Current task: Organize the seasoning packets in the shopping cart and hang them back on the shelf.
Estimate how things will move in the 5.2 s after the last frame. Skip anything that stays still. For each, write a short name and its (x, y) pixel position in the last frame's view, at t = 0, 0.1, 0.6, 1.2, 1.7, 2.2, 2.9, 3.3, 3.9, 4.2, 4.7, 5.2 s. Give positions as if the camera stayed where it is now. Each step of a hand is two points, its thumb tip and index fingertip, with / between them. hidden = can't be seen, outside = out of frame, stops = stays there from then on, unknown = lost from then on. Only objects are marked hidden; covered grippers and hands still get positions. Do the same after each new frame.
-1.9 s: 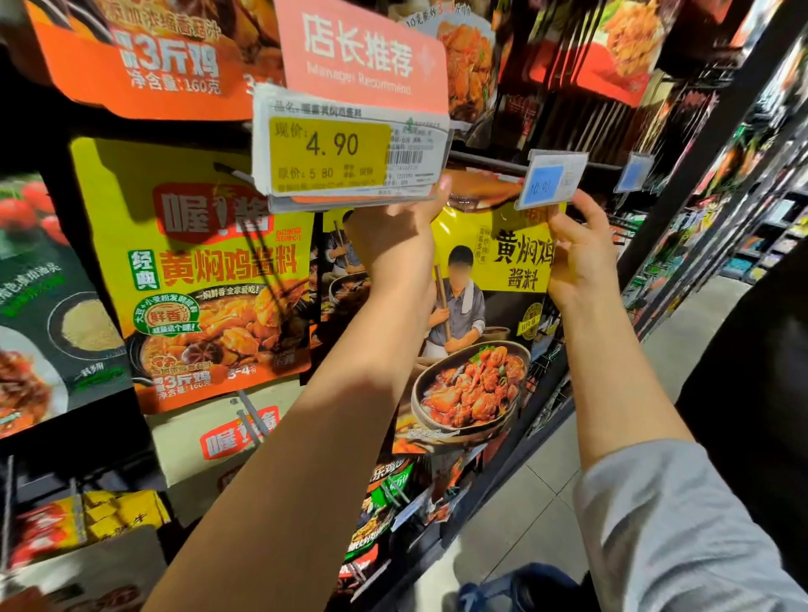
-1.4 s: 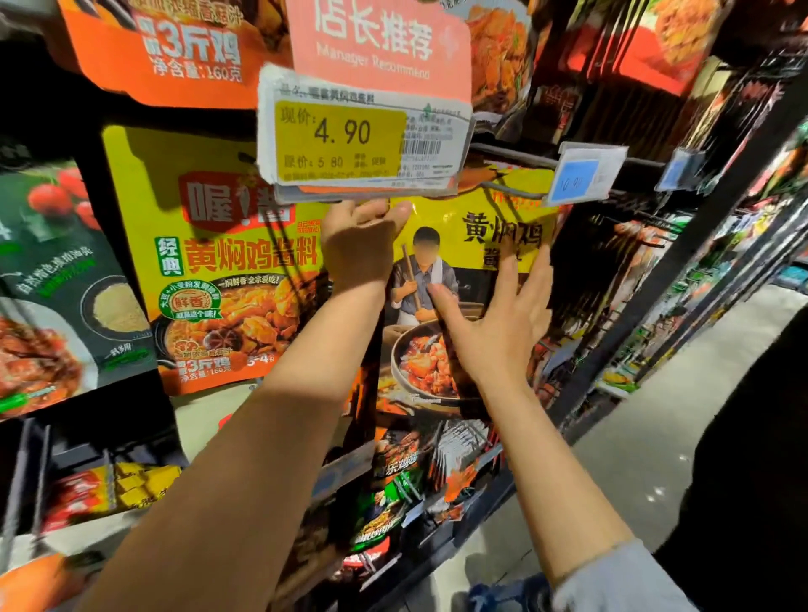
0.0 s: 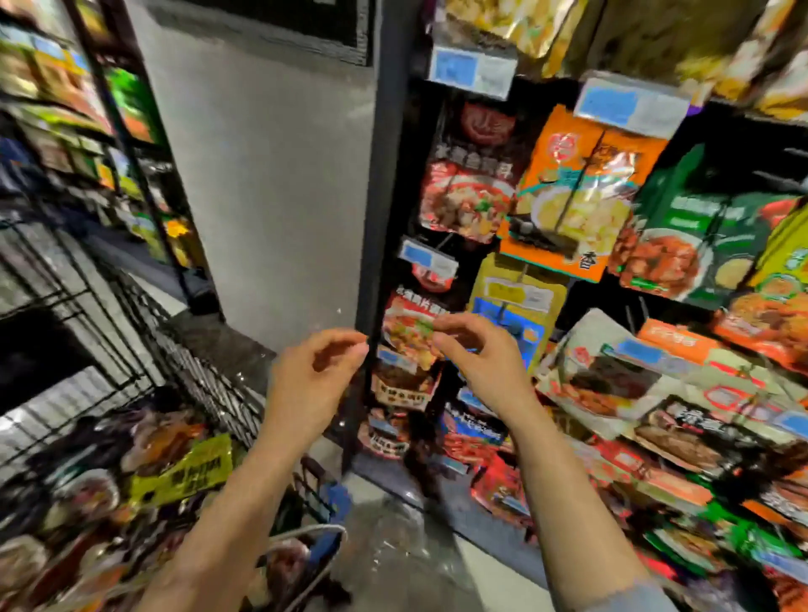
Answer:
yellow and black braised chicken sauce packet: (158, 498) (158, 498) (158, 498) (158, 498) (164, 517) outside outside stops
green sweet and sour rib seasoning packets: hidden hidden outside outside outside outside outside (60, 490) (68, 468) (83, 452) (189, 513) (206, 522)
left hand: (365, 348)/(371, 343) (271, 365)/(274, 357) outside outside outside outside outside outside outside outside outside outside
right hand: (434, 338)/(432, 332) (348, 355)/(342, 344) outside (15, 581)/(31, 542) (156, 537)/(156, 474) outside/(96, 611) (53, 539)/(26, 540) (109, 466)/(103, 470) (119, 481)/(93, 477) (151, 455)/(132, 458) (285, 555)/(257, 545) (177, 467)/(181, 456)

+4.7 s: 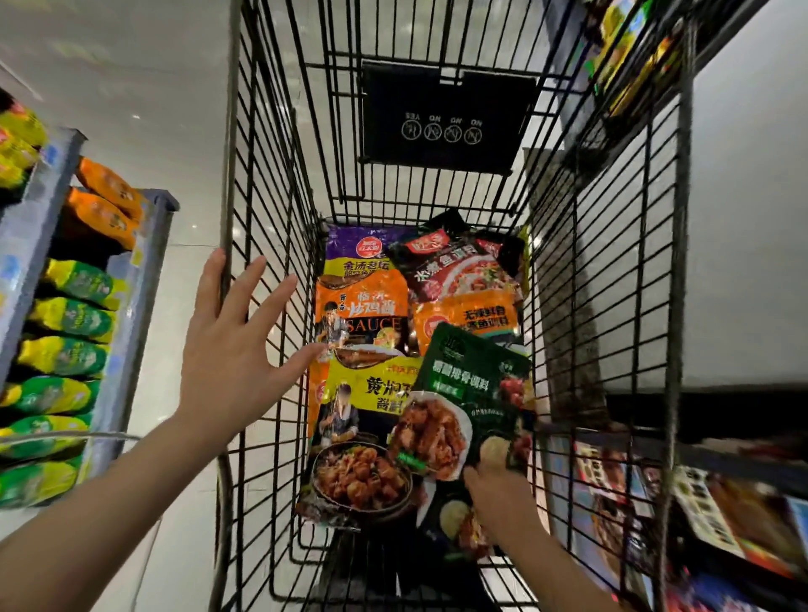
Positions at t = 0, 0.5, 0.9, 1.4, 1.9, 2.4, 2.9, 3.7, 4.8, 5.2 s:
yellow and black braised chicken sauce packet: (364, 435) (364, 435) (364, 435) (364, 435) (368, 436) (365, 435) (377, 445) outside hidden hidden
green sweet and sour rib seasoning packets: (461, 406) (458, 413) (443, 423) (450, 456) (483, 454) (480, 452) (495, 509) hidden hidden hidden
left hand: (322, 335)/(286, 276) (321, 338)/(288, 280) (321, 335)/(289, 281) (320, 345)/(293, 276) (391, 359)/(389, 323) (371, 355)/(374, 353) (404, 391)/(407, 389) unknown
right hand: (494, 550)/(484, 515) (481, 352)/(488, 340) (498, 368)/(499, 362) (524, 462)/(514, 439) (549, 448)/(531, 430) (548, 460)/(530, 430) (549, 462)/(539, 443) unknown

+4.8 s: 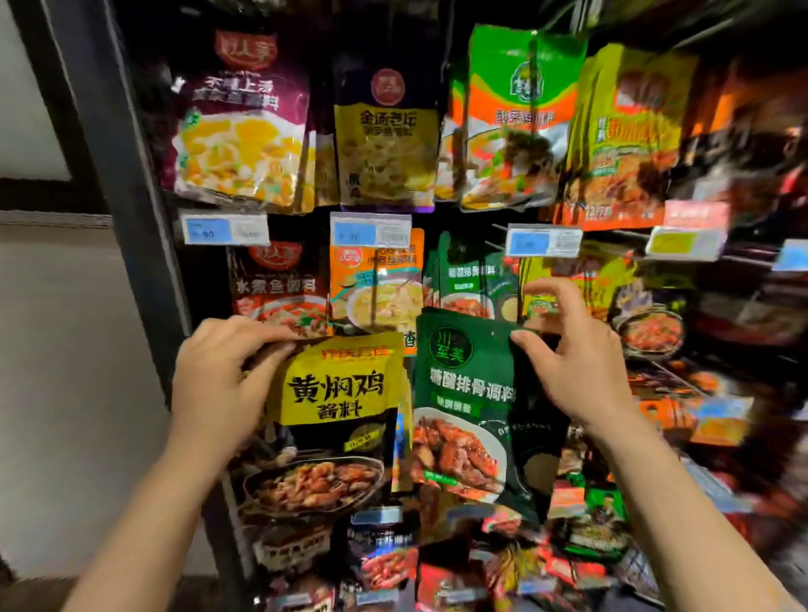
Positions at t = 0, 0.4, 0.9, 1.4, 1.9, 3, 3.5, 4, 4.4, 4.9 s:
yellow and black braised chicken sauce packet: (326, 423) (396, 403) (448, 388) (448, 377) (439, 372) (422, 359) (407, 360) (393, 362) (429, 399) (543, 430)
green sweet and sour rib seasoning packets: (482, 410) (494, 357) (491, 309) (491, 299) (490, 305) (478, 286) stops
left hand: (289, 346)/(295, 339) (376, 333)/(379, 325) (418, 313)/(416, 304) (422, 304)/(422, 295) (408, 309)/(408, 302) (379, 310)/(378, 304) (369, 306)/(371, 300) (363, 278)/(367, 269) (363, 342)/(358, 308) (489, 340)/(475, 307)
right hand: (512, 330)/(524, 291) (546, 301)/(596, 251) (535, 265)/(589, 221) (525, 259)/(575, 213) (520, 260)/(566, 236) (460, 312)/(460, 265) (436, 296)/(432, 270) (425, 285)/(423, 257) (478, 320)/(492, 284) (623, 361)/(668, 339)

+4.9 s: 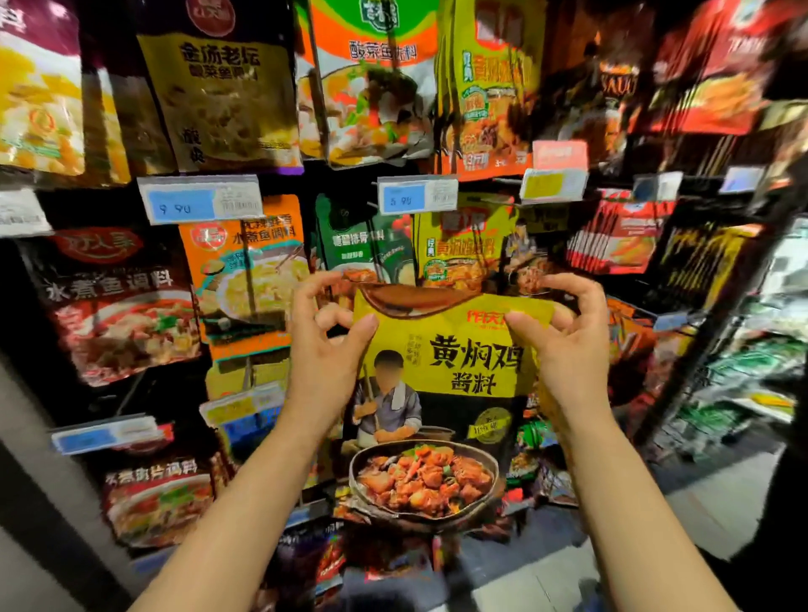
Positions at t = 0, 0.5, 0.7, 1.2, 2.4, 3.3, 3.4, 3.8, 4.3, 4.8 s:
yellow and black braised chicken sauce packet: (436, 404) (536, 363) (567, 329) (602, 267) (613, 265) (536, 256) (530, 257) (533, 250) hidden hidden
left hand: (369, 315)/(344, 280) (502, 287)/(517, 260) (543, 259)/(551, 233) (583, 216)/(581, 198) (587, 212)/(583, 194) (494, 285)/(491, 265) (479, 288)/(479, 268) (432, 308)/(440, 300) (80, 516)/(88, 507) unknown
right hand: (506, 314)/(543, 285) (604, 302)/(611, 293) (625, 283)/(643, 263) (619, 240)/(659, 219) (624, 222)/(655, 202) (520, 239)/(558, 226) (513, 247)/(547, 232) (479, 279)/(488, 269) (155, 482)/(150, 483) unknown

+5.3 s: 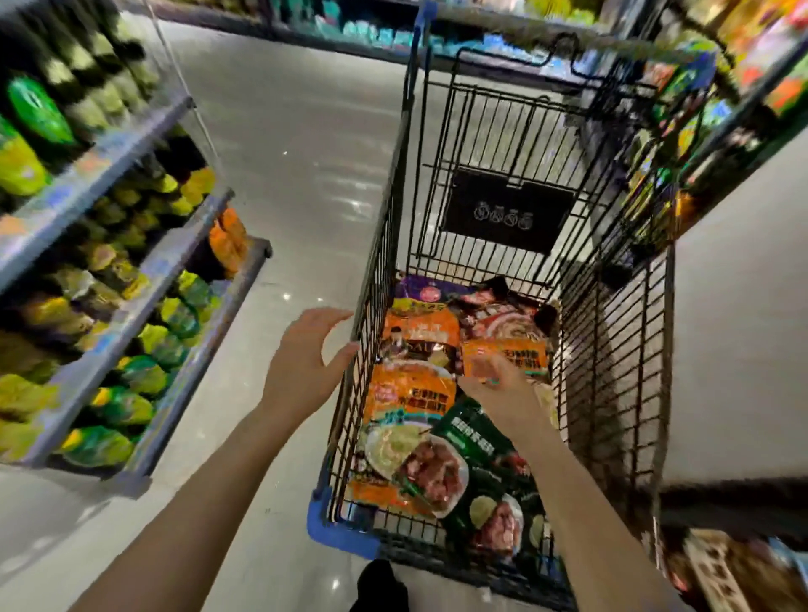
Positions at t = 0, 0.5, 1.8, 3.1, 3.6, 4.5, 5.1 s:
green sweet and sour rib seasoning packets: (461, 457) (460, 457) (530, 444) (517, 402) stops
orange boiled fish seasoning packets: (508, 368) (508, 368) (508, 368) (514, 365) (499, 325) (424, 437) (428, 428)
left hand: (357, 341)/(351, 317) (414, 374)/(416, 329) (426, 367)/(424, 322) (410, 351)/(398, 313) (402, 328)/(400, 297) (400, 321)/(400, 298) (411, 348)/(414, 309)
right hand: (457, 371)/(464, 359) (491, 423)/(504, 398) (548, 447)/(547, 444) (535, 325)/(525, 321) (542, 340)/(537, 334) (447, 376)/(436, 369) (446, 386)/(437, 384)

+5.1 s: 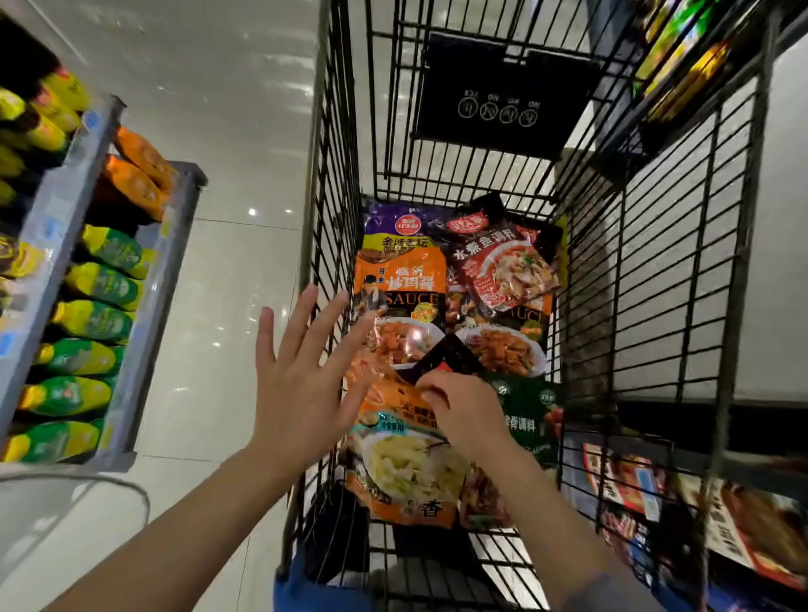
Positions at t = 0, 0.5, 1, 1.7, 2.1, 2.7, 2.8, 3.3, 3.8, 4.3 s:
green sweet and sour rib seasoning packets: (520, 435) (520, 435) (520, 435) (516, 458) (533, 404) (529, 349) (532, 350) (602, 375) hidden hidden
orange boiled fish seasoning packets: (407, 448) (444, 453) (417, 425) (422, 421) (427, 421) (425, 419) (425, 421) (427, 454) outside hidden
left hand: (371, 367)/(369, 312) (392, 418)/(395, 385) (369, 400)/(375, 398) (346, 402)/(363, 391) (361, 405)/(363, 390) (363, 402)/(359, 384) (363, 401)/(361, 381) (387, 420)/(391, 407) unknown
right hand: (426, 390)/(414, 384) (470, 431)/(453, 418) (492, 368)/(492, 355) (532, 394)/(529, 386) (572, 359)/(557, 343) (556, 302)/(551, 287) (558, 305)/(551, 285) (656, 317)/(640, 291) unknown

